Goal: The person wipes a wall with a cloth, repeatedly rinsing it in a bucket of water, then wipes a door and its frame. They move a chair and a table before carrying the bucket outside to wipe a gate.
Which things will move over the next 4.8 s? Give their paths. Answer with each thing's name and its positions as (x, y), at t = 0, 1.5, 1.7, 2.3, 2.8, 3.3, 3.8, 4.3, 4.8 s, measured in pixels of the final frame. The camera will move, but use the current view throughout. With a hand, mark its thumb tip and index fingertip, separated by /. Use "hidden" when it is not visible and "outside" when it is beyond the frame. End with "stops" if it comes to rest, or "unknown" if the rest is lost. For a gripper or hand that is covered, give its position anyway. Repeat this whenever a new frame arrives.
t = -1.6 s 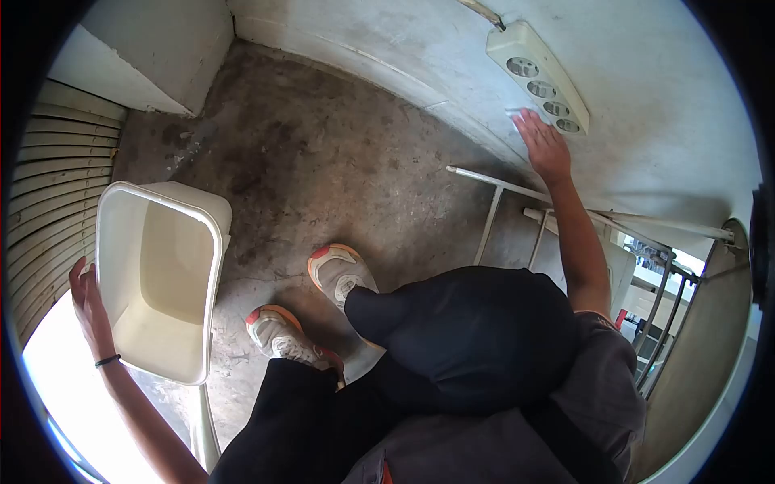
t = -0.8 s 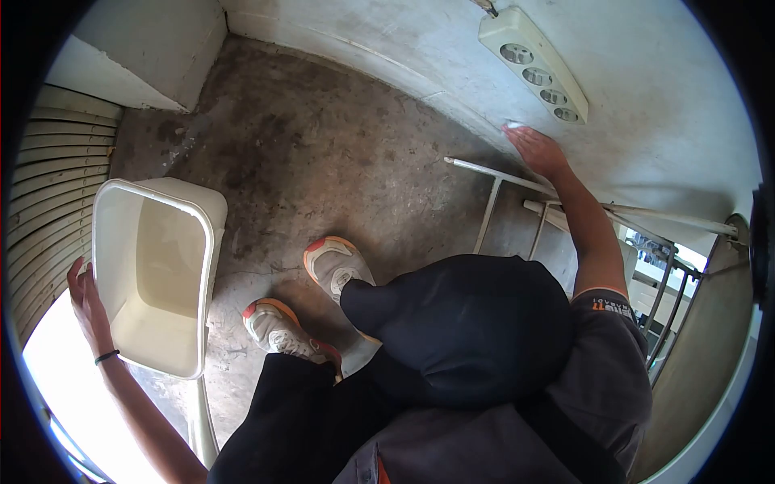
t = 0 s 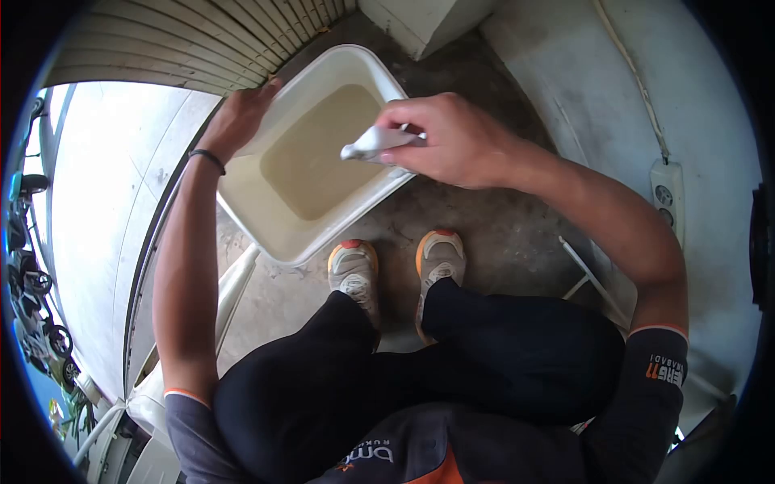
small white cloth: (378, 143) (314, 141) (596, 176) (685, 293) (682, 336) (604, 246) (618, 258) (624, 276) (614, 271)
left hand: (279, 77)/(269, 101) (317, 102)/(301, 114) (307, 107)/(286, 117) (422, 84)/(423, 39) (492, 162)/(516, 130) stops
right hand: (393, 160)/(383, 145) (367, 164)/(357, 162) (658, 230)/(650, 196) (678, 279)/(699, 297) (675, 332)/(686, 340) (610, 250)/(612, 257) (615, 253)/(620, 265) (624, 270)/(622, 270) (618, 270)/(615, 268)

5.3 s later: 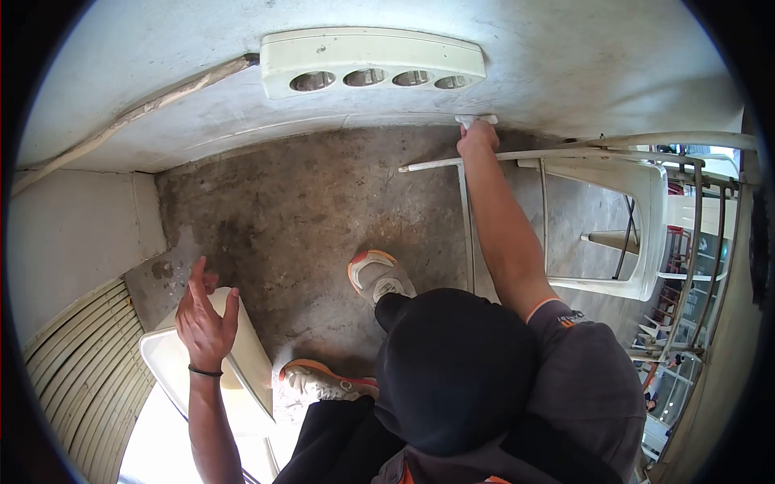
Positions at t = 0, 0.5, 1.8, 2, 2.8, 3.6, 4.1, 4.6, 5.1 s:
small white cloth: (475, 120) (428, 120) (190, 408) (218, 370) (230, 345) (218, 341) (215, 345) (212, 357) (208, 378)
left hand: (229, 291)/(200, 259) (228, 290)/(201, 258) (194, 423)/(179, 403) (209, 375)/(199, 357) (241, 365)/(236, 361) (217, 340)/(225, 347) (218, 346)/(225, 348) (202, 336)/(212, 358) (189, 382)/(183, 341)
right hand: (479, 123)/(483, 118) (428, 119)/(434, 112) (199, 355)/(171, 325) (257, 306)/(240, 279) (298, 325)/(290, 304) (307, 312)/(301, 292) (309, 318)/(307, 296) (307, 321)/(303, 299) (230, 397)/(210, 357)

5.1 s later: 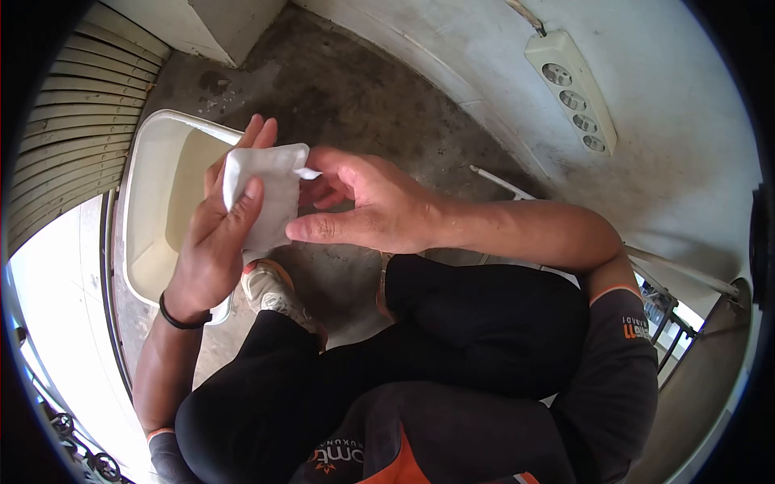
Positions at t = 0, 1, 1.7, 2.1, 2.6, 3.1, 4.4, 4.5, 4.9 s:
small white cloth: (266, 194) (512, 138) (522, 149) (533, 175) (511, 148) (427, 107) (474, 118) (489, 135) (484, 146)
left hand: (250, 178)/(265, 133) (265, 230)/(244, 169) (264, 226)/(251, 168) (267, 221)/(253, 169) (266, 219)/(250, 168) (266, 220)/(253, 172) (261, 212)/(243, 164) (253, 216)/(232, 170) (190, 197)/(165, 161)
right hand: (295, 233)/(282, 175) (516, 160)/(515, 148) (519, 165)/(518, 156) (538, 182)/(541, 182) (521, 148)/(517, 152) (436, 124)/(434, 116) (493, 142)/(483, 124) (509, 160)/(500, 143) (490, 139)/(485, 135)

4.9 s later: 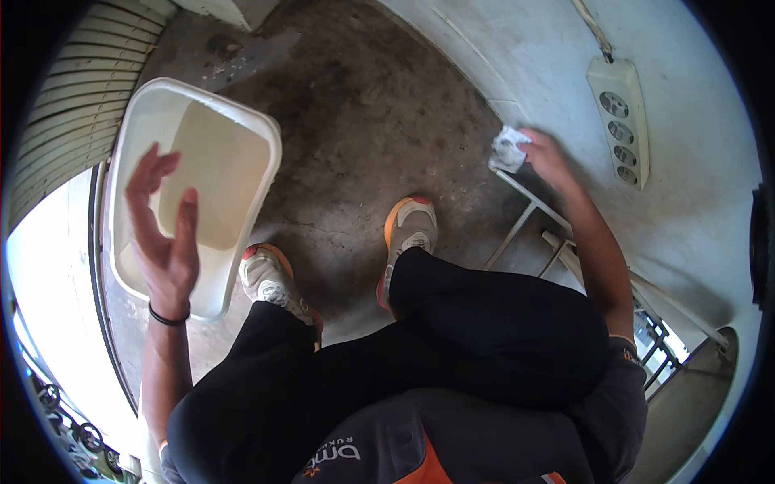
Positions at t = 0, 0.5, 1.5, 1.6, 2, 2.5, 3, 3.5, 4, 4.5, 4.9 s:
small white cloth: (509, 149) (156, 226) (216, 182) (202, 179) (159, 215) (173, 183) (198, 195) (188, 192) (346, 132) (370, 112) hidden
left hand: (186, 189)/(157, 144) (78, 146)/(115, 135) (96, 150)/(110, 150) (95, 152)/(107, 151) (81, 155)/(99, 144) (79, 156)/(98, 144) (87, 156)/(99, 141) (93, 154)/(98, 138) stops
right hand: (518, 144)/(512, 137) (169, 208)/(161, 213) (212, 176)/(213, 172) (192, 182)/(193, 174) (141, 216)/(135, 207) (148, 200)/(180, 206) (169, 185)/(172, 180) (159, 212)/(171, 178) (318, 114)/(321, 93) (368, 103)/(354, 86) outside

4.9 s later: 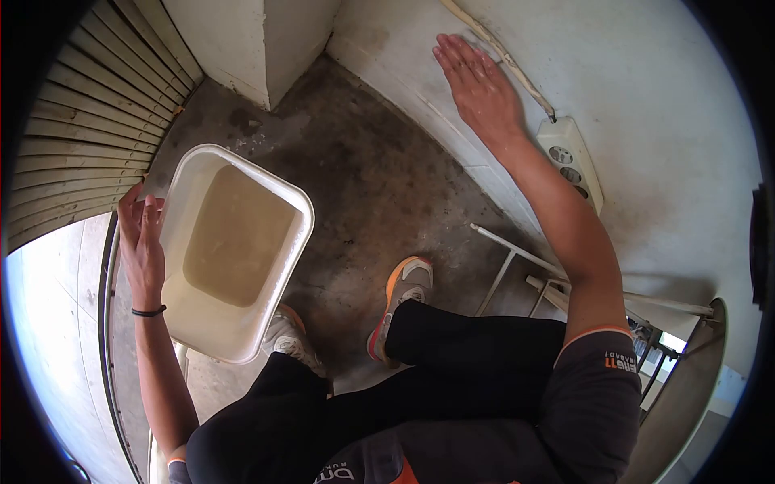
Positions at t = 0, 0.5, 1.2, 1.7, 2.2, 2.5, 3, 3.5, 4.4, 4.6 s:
small white cloth: hidden hidden (397, 99) (467, 109) (464, 172) (624, 138) (560, 132) (605, 162) (485, 167) (609, 171)
right hand: (465, 77)/(442, 47) (467, 126)/(450, 100) (422, 112)/(406, 88) (472, 142)/(456, 116) (486, 176)/(469, 163) (616, 161)/(614, 132) (533, 147)/(535, 133) (603, 165)/(610, 140) (499, 175)/(495, 164) (591, 179)/(594, 160)

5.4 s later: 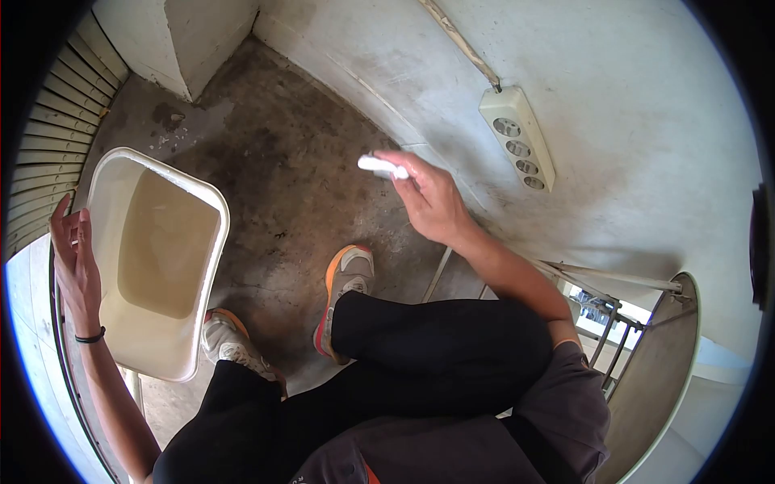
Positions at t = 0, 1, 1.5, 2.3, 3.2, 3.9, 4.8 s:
small white cloth: (383, 167) (608, 179) (549, 164) hidden (186, 288) hidden (366, 98)
left hand: (80, 215)/(70, 197) (83, 212)/(69, 190) (83, 213)/(69, 193) (65, 211)/(71, 198) (78, 214)/(63, 200) (76, 211)/(65, 195) (71, 212)/(68, 198)
right hand: (395, 178)/(384, 156) (600, 176)/(616, 160) (542, 181)/(557, 160) (163, 275)/(159, 268) (206, 285)/(203, 274) (142, 300)/(160, 285) (395, 116)/(369, 97)

